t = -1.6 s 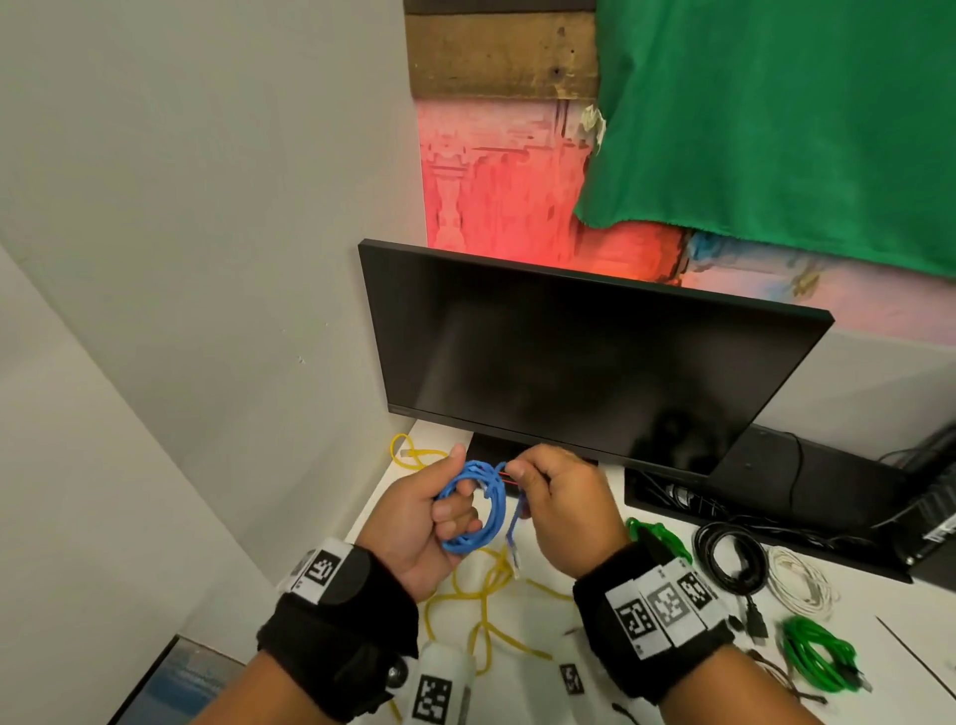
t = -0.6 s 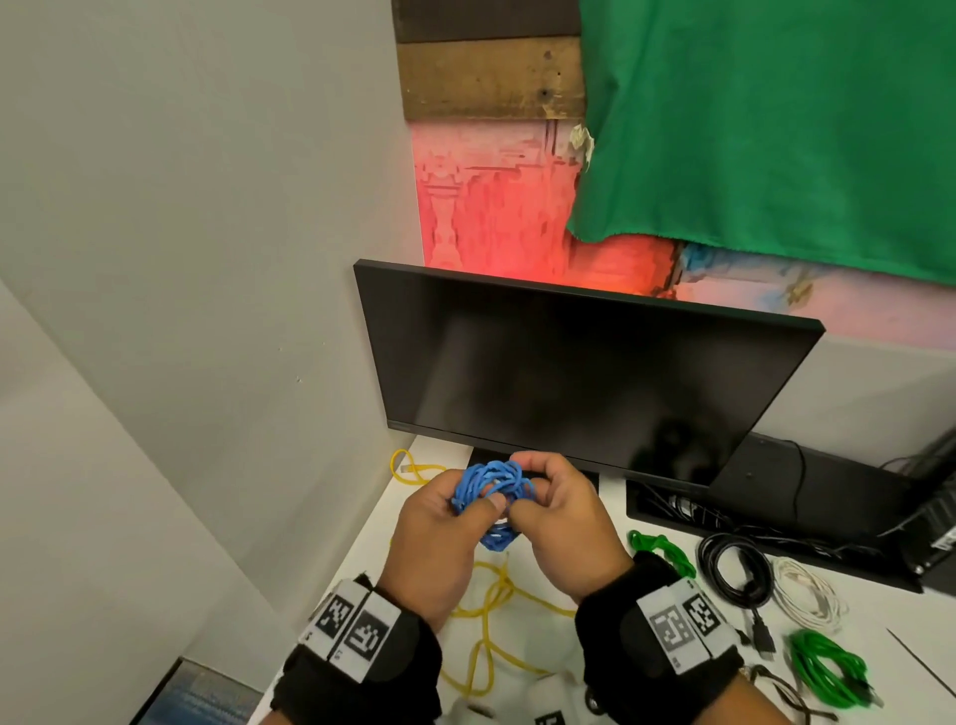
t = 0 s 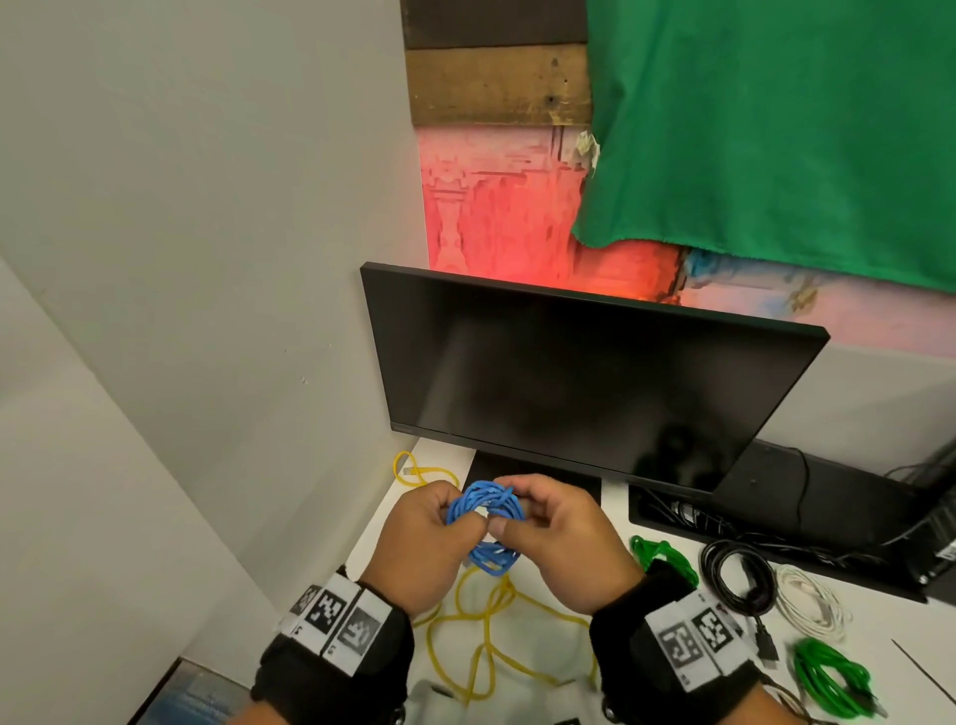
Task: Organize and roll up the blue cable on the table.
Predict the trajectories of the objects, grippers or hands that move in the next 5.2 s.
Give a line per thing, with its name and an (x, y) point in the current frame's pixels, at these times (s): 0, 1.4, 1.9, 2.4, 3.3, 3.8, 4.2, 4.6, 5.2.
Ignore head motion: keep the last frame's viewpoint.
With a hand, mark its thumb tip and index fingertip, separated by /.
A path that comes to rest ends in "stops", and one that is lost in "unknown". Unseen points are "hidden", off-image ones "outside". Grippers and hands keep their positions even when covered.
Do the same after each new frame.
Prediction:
blue cable: (487, 523) (495, 539) (497, 540) (501, 550) (520, 580) (543, 572) (544, 565) (547, 615) (555, 561)
left hand: (482, 518)/(462, 530) (489, 522)/(483, 533) (497, 521)/(478, 540) (499, 531)/(511, 474) (531, 555)/(515, 566) (556, 575)/(544, 562) (548, 482)/(553, 536) (545, 560)/(554, 595) (530, 491)/(531, 548)
right hand: (488, 528)/(486, 483) (526, 517)/(503, 516) (505, 531)/(510, 513) (520, 519)/(497, 548) (531, 515)/(528, 575) (557, 498)/(560, 549) (558, 475)/(539, 523) (546, 523)/(561, 568) (545, 487)/(527, 539)

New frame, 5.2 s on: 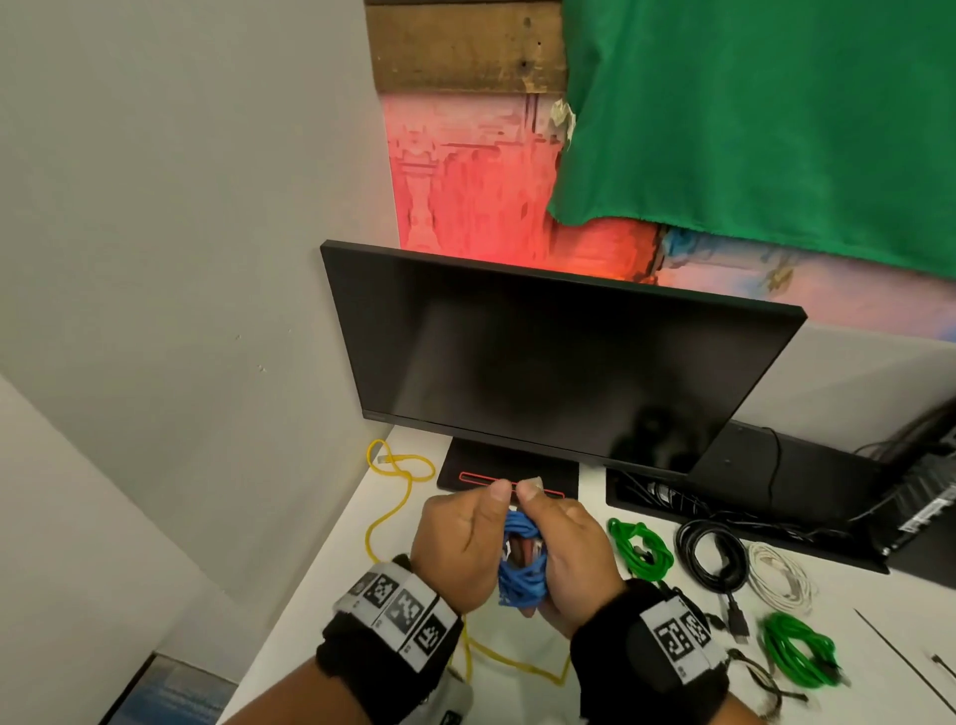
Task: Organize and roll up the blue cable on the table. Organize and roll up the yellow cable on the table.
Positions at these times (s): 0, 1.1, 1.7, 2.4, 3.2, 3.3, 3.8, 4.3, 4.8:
blue cable: (521, 559) (548, 544) (542, 566) stops
yellow cable: (475, 644) (468, 594) (448, 611) (440, 713) (446, 531) (445, 609) (404, 596) (433, 689) (400, 583)
left hand: (500, 483)/(501, 541) (481, 638)/(465, 615) (445, 665)/(427, 662) (470, 578)/(428, 570) (432, 648)/(406, 652) (407, 630)/(378, 657) (425, 602)/(421, 606) (424, 662)/(444, 632) (369, 634)/(384, 521)
right hand: (516, 477)/(498, 532) (559, 549)/(580, 561) (518, 701)/(538, 701) (430, 607)/(449, 592) (577, 460)/(534, 517) (560, 470)/(562, 485) (489, 511)/(498, 533) (445, 600)/(427, 557) (474, 555)/(485, 610)

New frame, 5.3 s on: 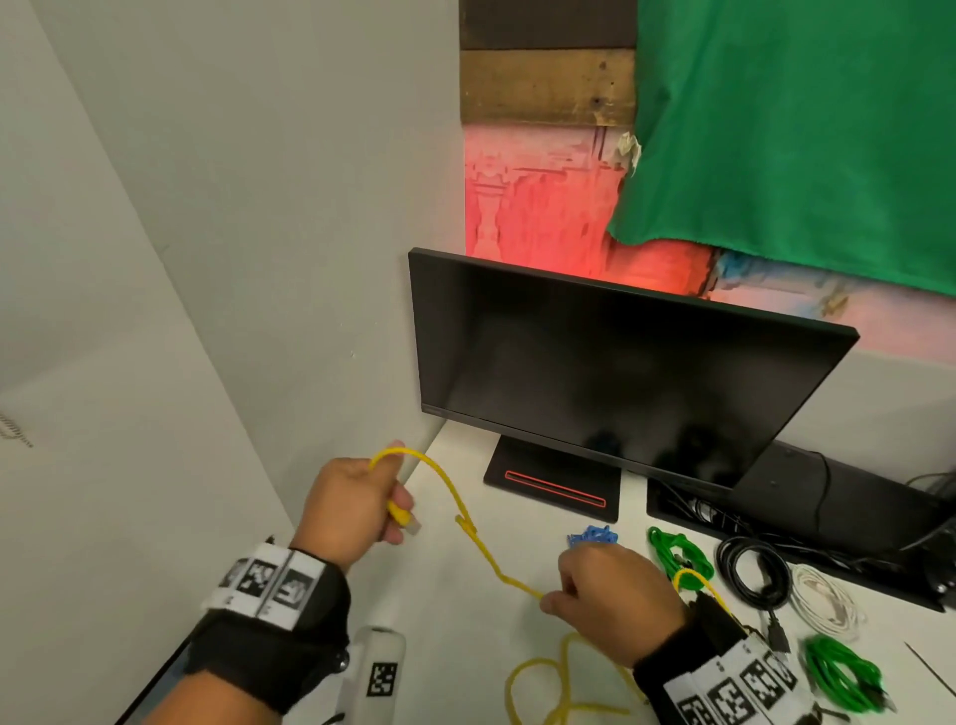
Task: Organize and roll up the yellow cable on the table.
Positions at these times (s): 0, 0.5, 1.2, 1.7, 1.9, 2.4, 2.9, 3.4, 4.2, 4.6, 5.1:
yellow cable: (475, 535) (436, 617) (427, 502) (481, 474) (470, 445) (400, 541) (444, 492) (474, 529) (496, 496) (494, 485) (474, 501)
left hand: (401, 451)/(405, 507) (456, 459)/(435, 513) (417, 450)/(451, 469) (426, 522)/(403, 541) (357, 470)/(377, 486) (422, 422)/(433, 452) (445, 455)/(443, 498) (473, 499)/(468, 524) (475, 487)/(486, 499) (489, 502)/(480, 491) (475, 509)/(471, 511)
right hand: (533, 591)/(580, 599) (479, 625)/(486, 588) (465, 510)/(458, 546) (571, 428)/(551, 447) (589, 428)/(588, 440) (412, 640)/(432, 617) (489, 455)/(499, 482) (469, 484)/(469, 503) (522, 466)/(523, 497) (521, 453)/(511, 488) (502, 471)/(493, 505)

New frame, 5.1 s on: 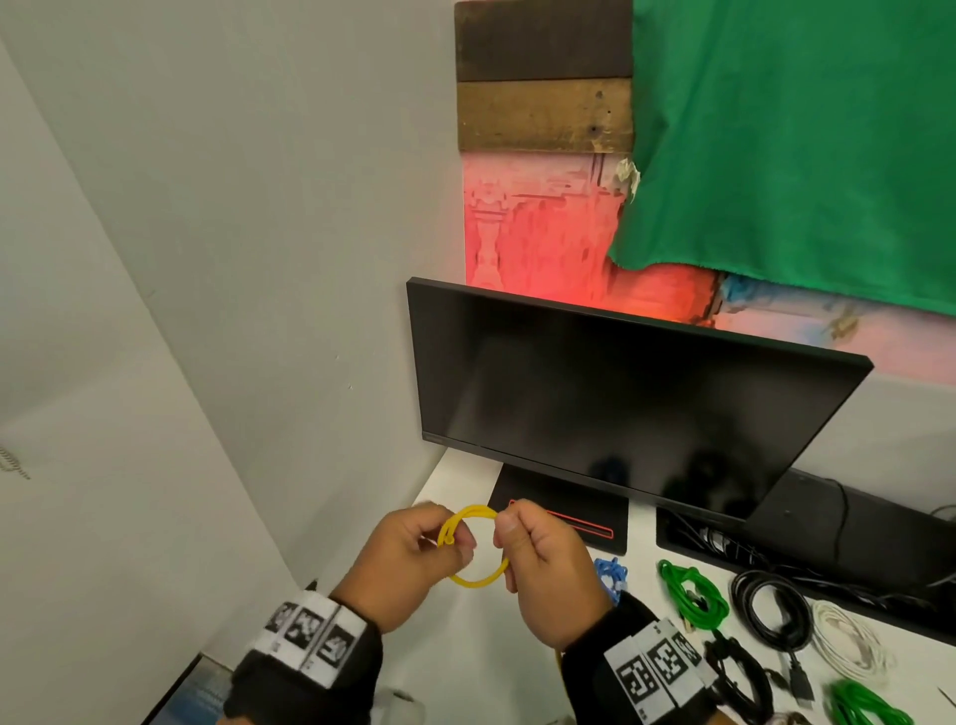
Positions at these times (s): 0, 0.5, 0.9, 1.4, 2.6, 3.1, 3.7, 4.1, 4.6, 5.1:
yellow cable: (474, 544) (452, 513) (419, 484) (468, 558) (434, 496) (444, 531) (453, 515) (427, 472) (460, 567) (488, 546)
left hand: (474, 552)/(470, 554) (426, 466)/(445, 491) (398, 455)/(417, 471) (465, 506)/(480, 544) (427, 460)/(446, 471) (459, 479)/(468, 531) (425, 455)/(431, 499) (380, 434)/(407, 457) (472, 513)/(471, 571) (469, 466)/(476, 529)
right hand: (503, 513)/(493, 549) (472, 540)/(484, 524) (492, 577)/(493, 581) (485, 514)/(485, 526) (436, 617)/(459, 627) (462, 501)/(454, 513) (479, 573)/(483, 552) (528, 546)/(523, 556) (456, 581)/(463, 572) (514, 490)/(478, 528)

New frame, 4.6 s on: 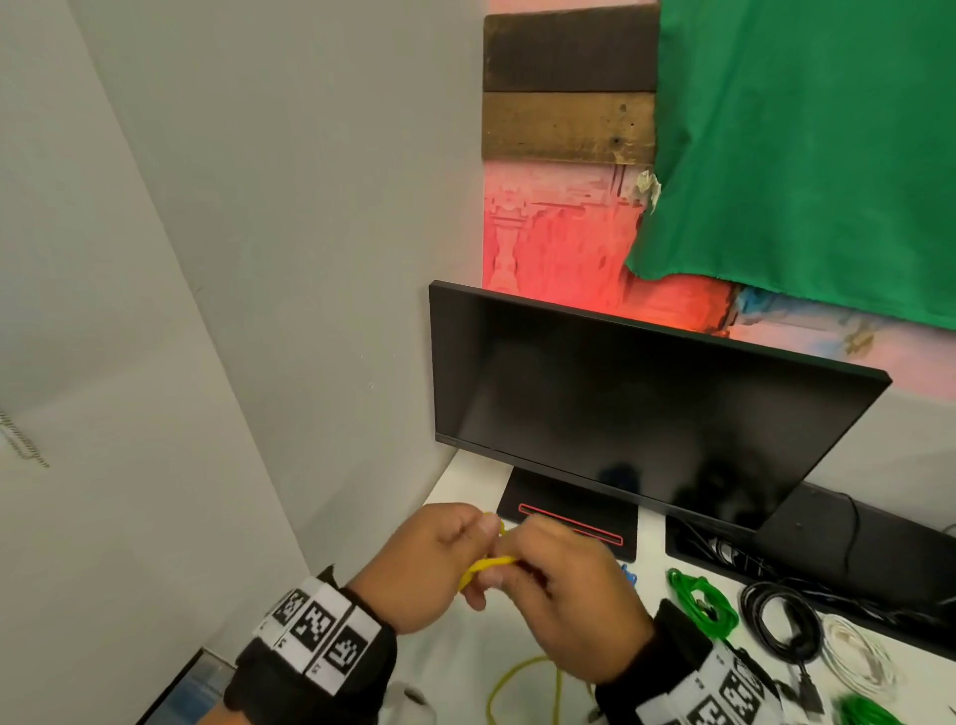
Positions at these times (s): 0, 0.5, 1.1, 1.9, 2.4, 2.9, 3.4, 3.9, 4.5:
yellow cable: (484, 565) (511, 546) (505, 546) (480, 479) (485, 562) (448, 527) (452, 491) (480, 578) (519, 550)
left hand: (496, 513)/(493, 570) (494, 466)/(500, 528) (499, 480)/(495, 523) (483, 456)/(496, 495) (510, 550)/(477, 579) (434, 458)/(430, 512) (424, 449)/(461, 470) (510, 515)/(480, 560) (520, 529)/(509, 549)
right hand: (480, 578)/(487, 570) (538, 491)/(499, 528) (510, 494)/(502, 526) (466, 587)/(478, 635) (487, 554)/(510, 557) (581, 537)/(595, 538) (497, 578)/(497, 564) (453, 591)/(462, 578) (533, 506)/(503, 516)

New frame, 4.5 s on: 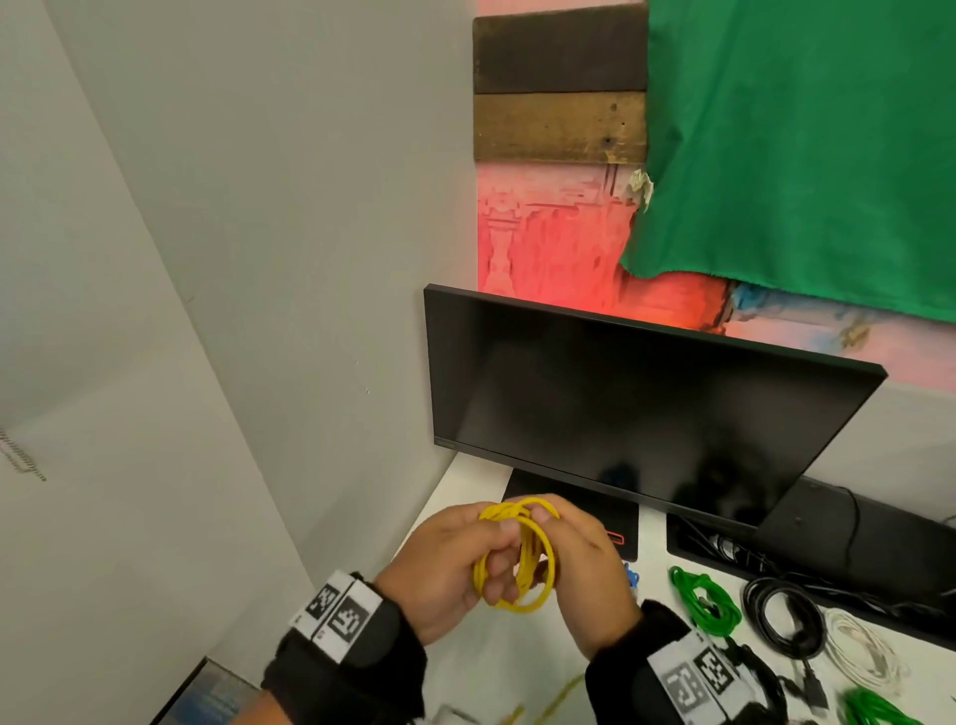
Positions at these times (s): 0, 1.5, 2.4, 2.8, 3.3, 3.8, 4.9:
yellow cable: (518, 553) (436, 502) (430, 476) (480, 548) (504, 551) (484, 521) (491, 525)
left hand: (519, 533)/(509, 553) (405, 449)/(404, 493) (441, 457)/(444, 480) (486, 527)/(501, 549) (526, 544)/(530, 547) (463, 461)/(452, 506) (481, 488)/(483, 519)
right hand: (532, 509)/(502, 520) (526, 549)/(535, 542) (441, 663)/(449, 647) (505, 515)/(504, 540) (529, 487)/(516, 543) (515, 592)/(504, 561) (580, 508)/(583, 529)

